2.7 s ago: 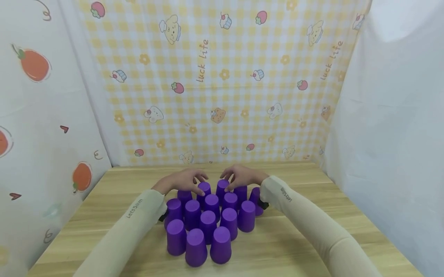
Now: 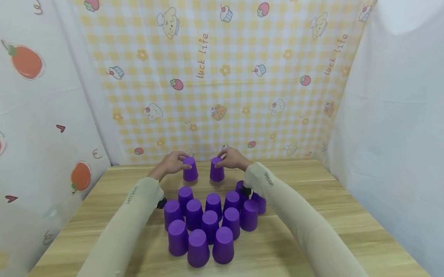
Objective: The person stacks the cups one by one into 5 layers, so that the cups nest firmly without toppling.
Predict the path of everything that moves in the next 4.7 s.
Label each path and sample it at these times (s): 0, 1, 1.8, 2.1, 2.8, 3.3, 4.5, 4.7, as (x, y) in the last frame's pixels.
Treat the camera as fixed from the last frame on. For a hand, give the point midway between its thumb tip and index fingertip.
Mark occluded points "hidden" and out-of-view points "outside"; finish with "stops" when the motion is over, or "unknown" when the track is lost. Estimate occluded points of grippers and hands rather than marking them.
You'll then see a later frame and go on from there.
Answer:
left hand: (187, 162) (187, 166) (188, 168) (188, 168) (189, 168) (190, 169) (181, 169) (178, 171)

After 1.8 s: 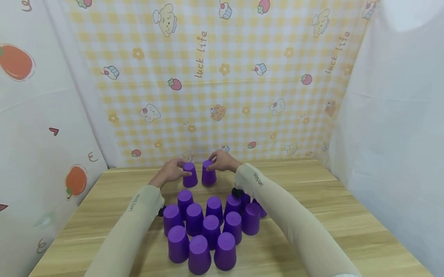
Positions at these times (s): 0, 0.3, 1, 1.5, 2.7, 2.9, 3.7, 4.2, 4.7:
left hand: (187, 170) (187, 170) (188, 170) (189, 171) (180, 172) (177, 174) (186, 183) (187, 193) (184, 198)
right hand: (205, 166) (205, 165) (205, 166) (206, 167) (210, 167) (211, 166) (223, 169) (234, 182) (240, 190)

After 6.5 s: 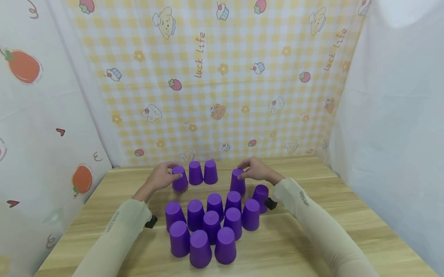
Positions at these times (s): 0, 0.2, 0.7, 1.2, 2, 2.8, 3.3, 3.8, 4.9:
purple plastic cup: (238, 182) (236, 180) (235, 176) (232, 174) (230, 173) (230, 170) (226, 171) stops
right hand: (235, 174) (234, 172) (232, 169) (229, 166) (226, 166) (228, 163) (224, 163) stops

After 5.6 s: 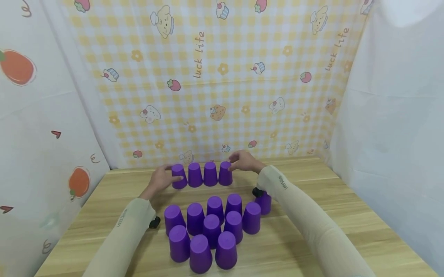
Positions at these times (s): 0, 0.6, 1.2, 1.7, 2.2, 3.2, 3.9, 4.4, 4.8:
purple plastic cup: (263, 202) (263, 202) (263, 202) (263, 202) (263, 202) (264, 200) (259, 193) (253, 188) (249, 180)
left hand: (174, 172) (171, 172) (174, 181) (176, 189) (173, 203) (173, 213) stops
right hand: (226, 165) (227, 165) (234, 171) (242, 178) (256, 184) (263, 198) (259, 189) (252, 183) (248, 174)

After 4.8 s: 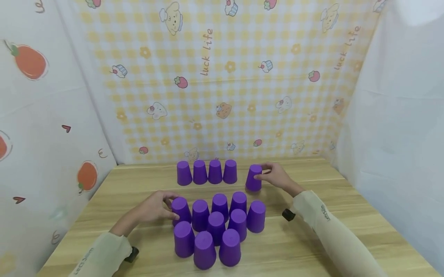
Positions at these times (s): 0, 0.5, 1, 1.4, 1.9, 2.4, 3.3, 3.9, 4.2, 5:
purple plastic cup: (254, 178) (251, 175) (248, 172) stops
right hand: (253, 173) (250, 170) (246, 167) (245, 168) (244, 167) (245, 167) (250, 173) (252, 180) (251, 183) (256, 191)

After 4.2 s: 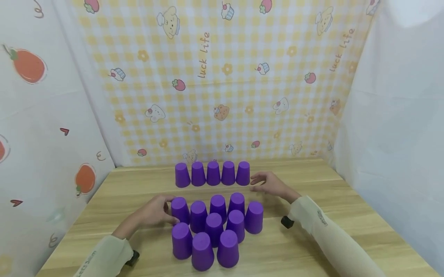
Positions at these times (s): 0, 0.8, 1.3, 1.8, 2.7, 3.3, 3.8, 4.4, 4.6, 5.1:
purple plastic cup: (180, 212) (184, 206) (186, 196) (185, 184) (185, 170) (188, 163) (188, 160) (188, 157) stops
left hand: (177, 217) (182, 208) (184, 196) (183, 183) (181, 169) (183, 162) (183, 159) (183, 156) stops
right hand: (249, 184) (254, 192) (256, 200) (255, 207) (253, 215) stops

